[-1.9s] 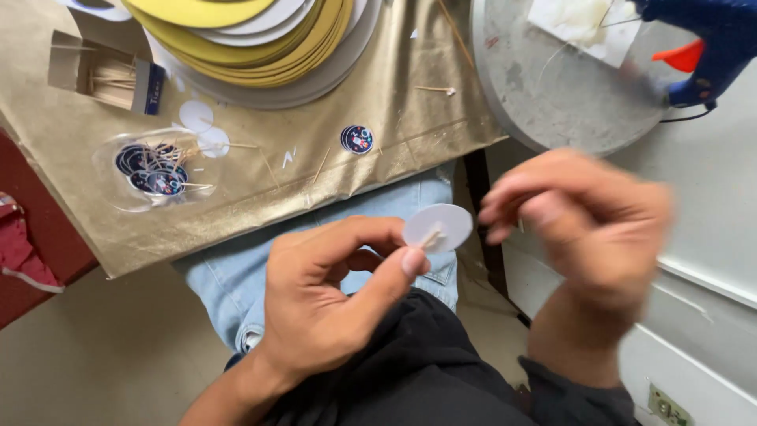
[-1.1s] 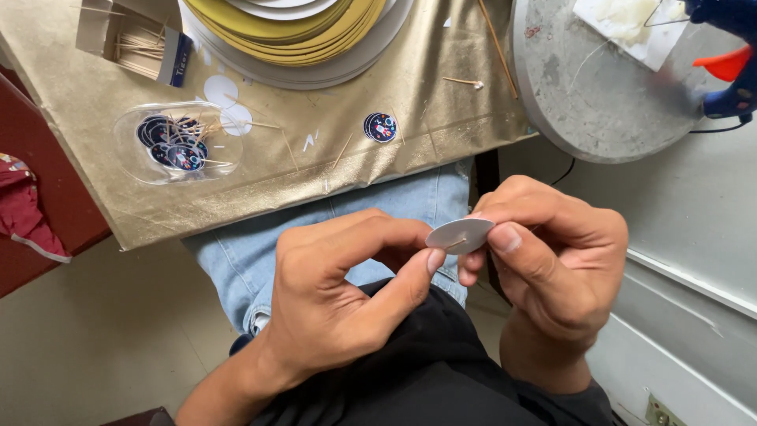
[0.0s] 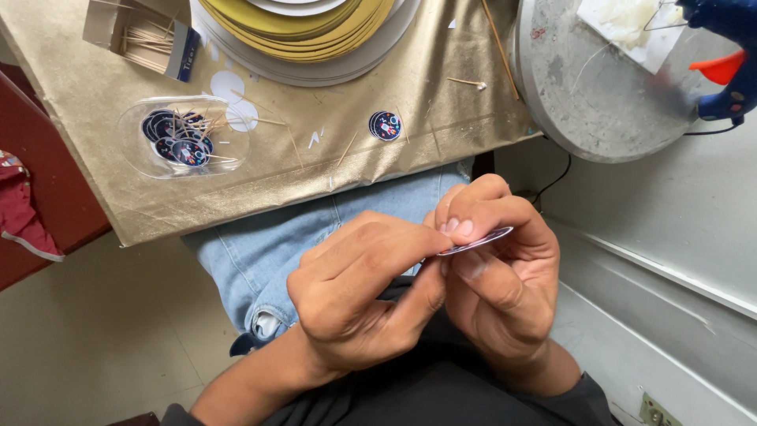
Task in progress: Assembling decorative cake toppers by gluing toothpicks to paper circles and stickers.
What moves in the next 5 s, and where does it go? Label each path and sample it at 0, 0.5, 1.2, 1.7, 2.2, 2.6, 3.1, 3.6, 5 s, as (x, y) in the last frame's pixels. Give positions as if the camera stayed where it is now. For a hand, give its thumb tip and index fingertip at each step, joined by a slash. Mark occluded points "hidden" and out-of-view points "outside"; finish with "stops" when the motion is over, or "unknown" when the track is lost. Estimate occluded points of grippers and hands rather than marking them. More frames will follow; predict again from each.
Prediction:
round rocket topper on toothpick: (475, 241) (476, 246) (446, 254) (426, 254) (416, 267) (414, 267) (409, 263) (379, 220) (369, 229)
left hand: (435, 248)/(441, 233) (436, 250)/(437, 233) (406, 271)/(424, 221) (390, 282)/(402, 241) (387, 283)/(393, 246) (385, 284)/(391, 250) (377, 281)/(385, 245) (346, 225)/(350, 216) (365, 249)/(353, 225)
right hand: (469, 259)/(465, 246) (468, 258)/(466, 252) (442, 263)/(443, 254) (433, 257)/(433, 244) (426, 261)/(428, 240) (423, 262)/(426, 240) (420, 261)/(421, 245) (403, 243)/(399, 229) (401, 250)/(399, 241)

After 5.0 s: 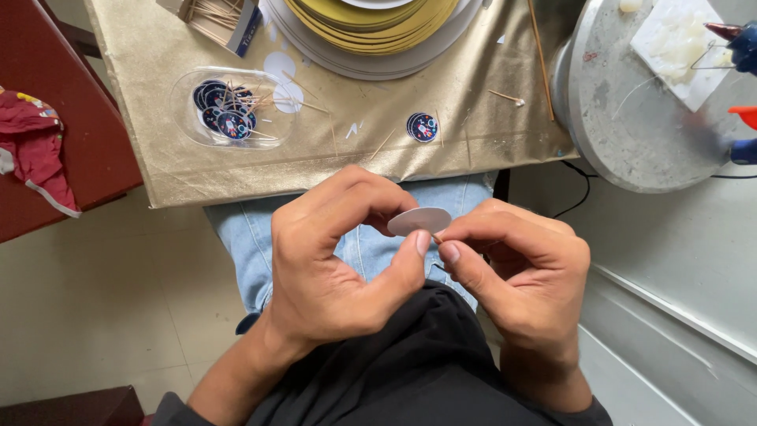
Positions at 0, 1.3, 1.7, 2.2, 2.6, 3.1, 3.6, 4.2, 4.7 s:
round rocket topper on toothpick: (420, 221) (310, 220) (262, 218) (237, 219) (303, 228) (443, 219) (437, 203) (477, 156) (530, 185)
blue hot glue gun: (746, 62) (746, 62) (746, 62) (746, 62) (746, 62) (746, 62) outside outside outside
left hand: (417, 239)/(409, 214) (283, 244)/(286, 214) (256, 233)/(243, 210) (238, 257)/(244, 229) (303, 235)/(304, 221) (445, 227)/(443, 215) (442, 208)/(441, 204) (469, 154)/(473, 156) (527, 185)/(531, 183)
right hand: (445, 247)/(443, 238) (349, 236)/(340, 239) (298, 243)/(287, 229) (269, 238)/(260, 226) (347, 240)/(338, 225) (477, 239)/(483, 230) outside outside (612, 294)/(627, 270)

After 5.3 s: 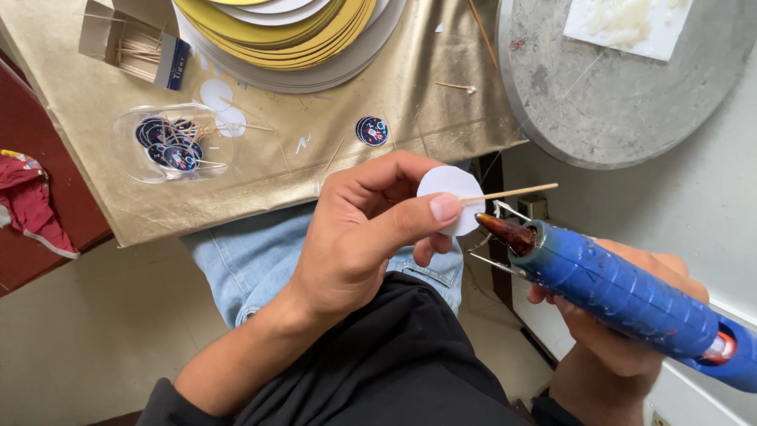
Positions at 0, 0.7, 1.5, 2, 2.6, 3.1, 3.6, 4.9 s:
round rocket topper on toothpick: (451, 200) (446, 207) (428, 209) (417, 202) (392, 184) (402, 192) (404, 191) (402, 227)
blue hot glue gun: (621, 296) (622, 284) (614, 288) (598, 251) outside outside (744, 69) (744, 69)
left hand: (443, 201)/(460, 193) (437, 210)/(456, 199) (434, 221)/(438, 212) (431, 209)/(432, 196) (396, 185)/(403, 167) (407, 189)/(419, 181) (406, 192)/(418, 187) (410, 236)/(407, 222)
right hand: (566, 290)/(574, 244) (564, 289)/(562, 267) (556, 301)/(558, 280) (562, 304)/(550, 278) (713, 90)/(745, 64) (681, 87)/(747, 35) unknown

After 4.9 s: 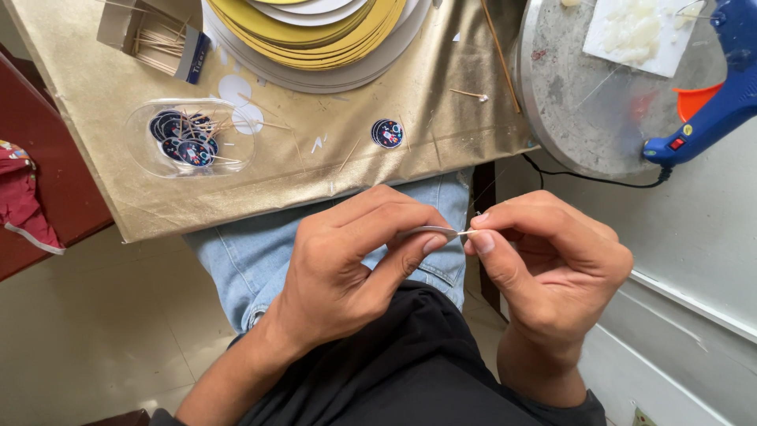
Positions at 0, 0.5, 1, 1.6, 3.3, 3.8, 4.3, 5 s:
round rocket topper on toothpick: (428, 232) (450, 249) (374, 322) (152, 173) hidden hidden (144, 172) (144, 172)
round rocket topper on toothpick: hidden hidden hidden (138, 186) (140, 162) (109, 260) (138, 221) (121, 236)
left hand: (437, 240)/(435, 227) (434, 259)/(445, 243) (250, 307)/(335, 219) (25, 322)/(65, 315) (172, 195)/(174, 193) (147, 284)/(150, 273) (178, 241)/(177, 237) (169, 247)/(172, 246)
right hand: (483, 227)/(487, 229) (499, 254)/(493, 248) (428, 302)/(407, 302) (204, 167)/(198, 156) unknown

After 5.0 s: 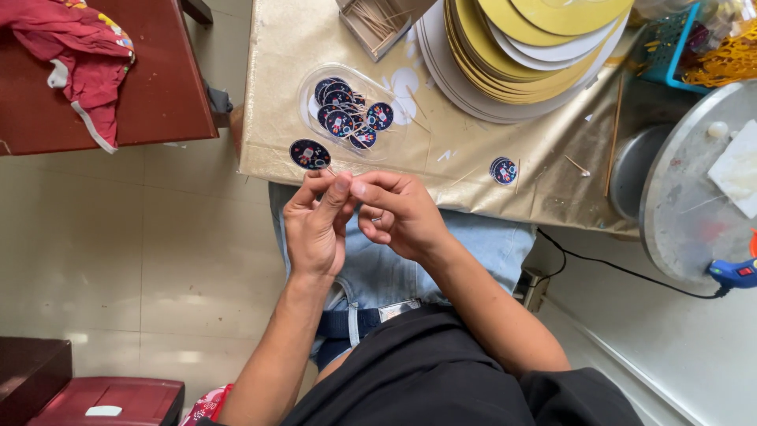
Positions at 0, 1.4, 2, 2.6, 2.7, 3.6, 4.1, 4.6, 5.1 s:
round rocket topper on toothpick: (380, 116) hidden (354, 104) (346, 103) (347, 100) (375, 121) stops
round rocket topper on toothpick: (310, 154) (337, 109) stops
round rocket topper on toothpick: (405, 82) (405, 82) (405, 82) (405, 82) (405, 82) (405, 82) (405, 82) (426, 82) (410, 92)
left hand: (338, 184)/(339, 184) (259, 68)/(240, 50) (254, 68)/(234, 49) (253, 67)/(236, 49) (253, 67)/(235, 49) (254, 66)/(234, 48) (257, 64)/(241, 48) stops
right hand: (362, 188)/(348, 188) (359, 118)/(367, 117) (365, 120)/(372, 115) (357, 124)/(363, 119) (355, 121)/(359, 117) (386, 110)/(393, 110) (413, 95)/(419, 96) (436, 106)/(440, 95) (416, 116)/(422, 110)

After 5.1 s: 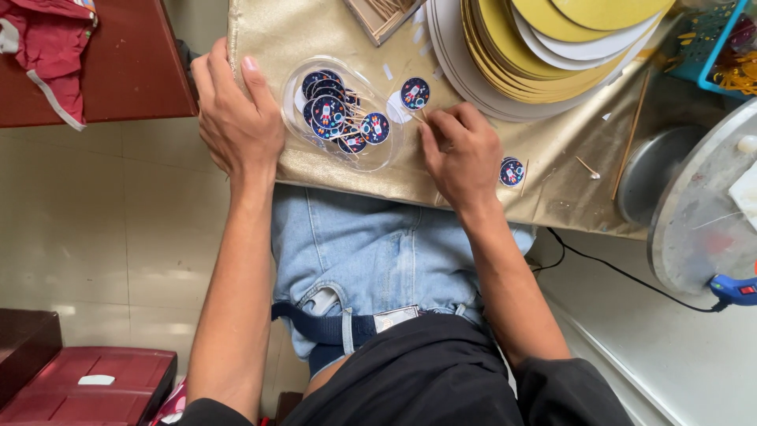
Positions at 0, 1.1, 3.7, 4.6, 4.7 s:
round rocket topper on toothpick: (415, 92) (351, 114) (371, 106) stops
rocket-print paper circle: (512, 172) (512, 172) (498, 137) (482, 141) (484, 140)
left hand: (249, 60)/(229, 38) (245, 59)/(223, 36) outside (490, 164)/(513, 142) (493, 164)/(512, 143)
right hand: (422, 125)/(429, 119) (361, 155)/(365, 149) (540, 143)/(529, 145) (537, 202)/(564, 184) (538, 202)/(562, 187)

